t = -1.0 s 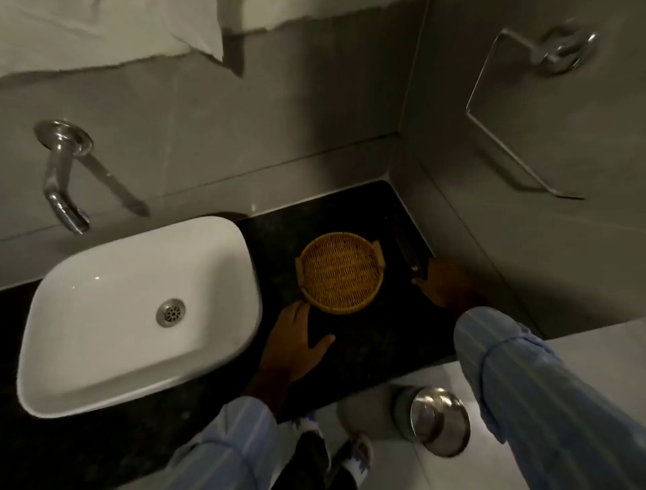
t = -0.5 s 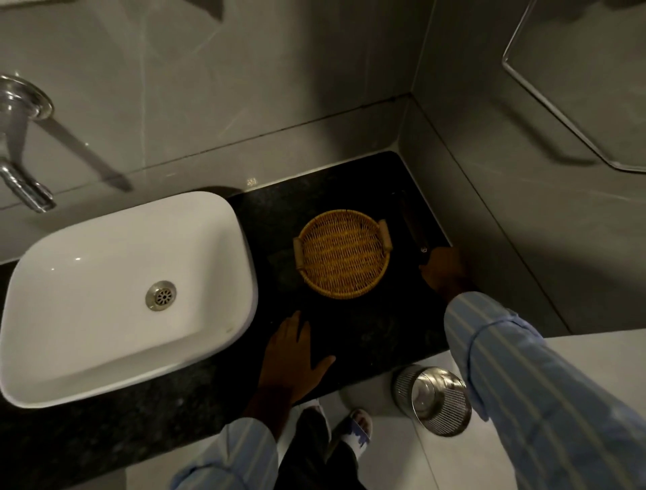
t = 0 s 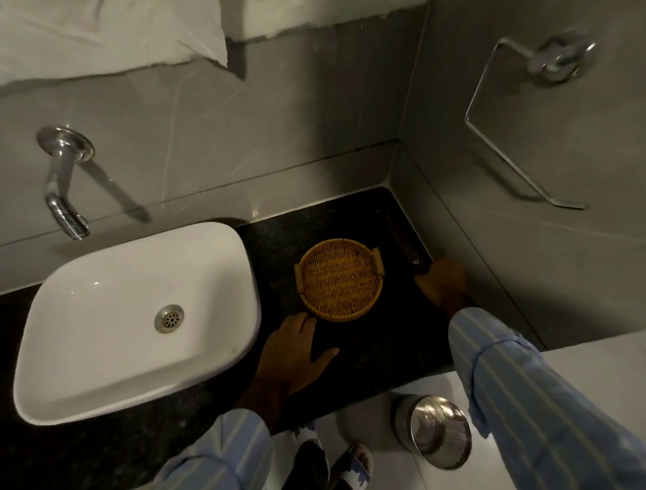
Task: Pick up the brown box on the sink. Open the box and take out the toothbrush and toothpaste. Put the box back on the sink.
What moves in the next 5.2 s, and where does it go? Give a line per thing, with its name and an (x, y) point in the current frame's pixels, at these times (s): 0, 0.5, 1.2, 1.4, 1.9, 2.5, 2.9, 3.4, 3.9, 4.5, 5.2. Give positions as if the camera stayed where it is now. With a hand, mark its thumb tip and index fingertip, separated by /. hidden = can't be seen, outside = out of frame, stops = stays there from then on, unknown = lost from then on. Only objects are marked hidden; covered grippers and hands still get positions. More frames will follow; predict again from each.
long brown box: (402, 242) (381, 189) (384, 130) (388, 123) (386, 123) (401, 75) (403, 69) outside (436, 3) outside (464, 429)
white toothbrush: hidden hidden hidden hidden hidden hidden hidden hidden hidden (327, 131) (427, 378)
small toothpaste tube: hidden hidden hidden hidden hidden hidden hidden hidden hidden (323, 182) (424, 403)
left hand: (337, 348)/(317, 321) (322, 149)/(308, 148) (321, 81)/(327, 87) (325, 70)/(330, 79) (330, 63)/(341, 77) (337, 40)/(340, 47) (309, 111)/(303, 107) (346, 120)/(354, 107) (380, 121)/(377, 141) (317, 185)/(326, 202) (423, 403)/(424, 406)
right hand: (421, 279)/(432, 279) (419, 237)/(426, 227) (417, 178)/(410, 150) (424, 173)/(415, 144) (428, 166)/(417, 138) (408, 87)/(388, 122) (402, 64)/(387, 69) outside outside/(431, 18) outside/(494, 25) (467, 415)/(462, 428)

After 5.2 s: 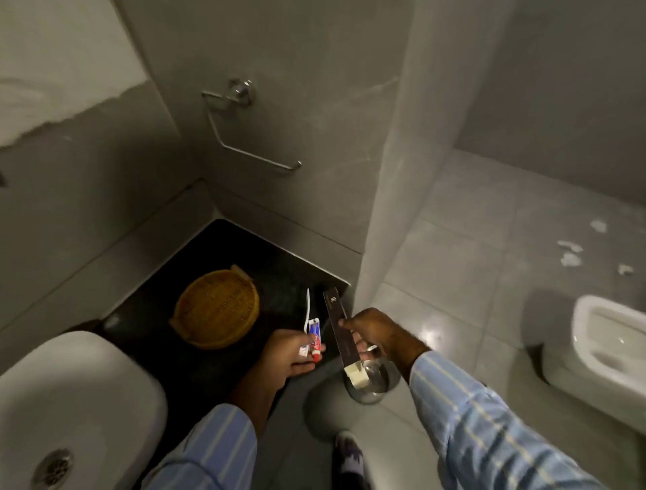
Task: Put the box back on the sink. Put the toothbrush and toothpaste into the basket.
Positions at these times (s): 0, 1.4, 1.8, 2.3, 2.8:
long brown box: (343, 333) (392, 337) hidden hidden hidden
white toothbrush: (307, 321) hidden (310, 282) (222, 277) (211, 288)
small toothpaste tube: (315, 338) (359, 315) (290, 277) (190, 281) (188, 297)
left hand: (313, 339)/(317, 341) (354, 311)/(351, 314) (288, 274)/(282, 268) (185, 283)/(183, 283) (190, 295)/(185, 291)
right hand: (341, 323)/(345, 335) (362, 307)/(356, 305) (302, 282)/(303, 281) (220, 273)/(218, 273) (210, 288)/(208, 287)

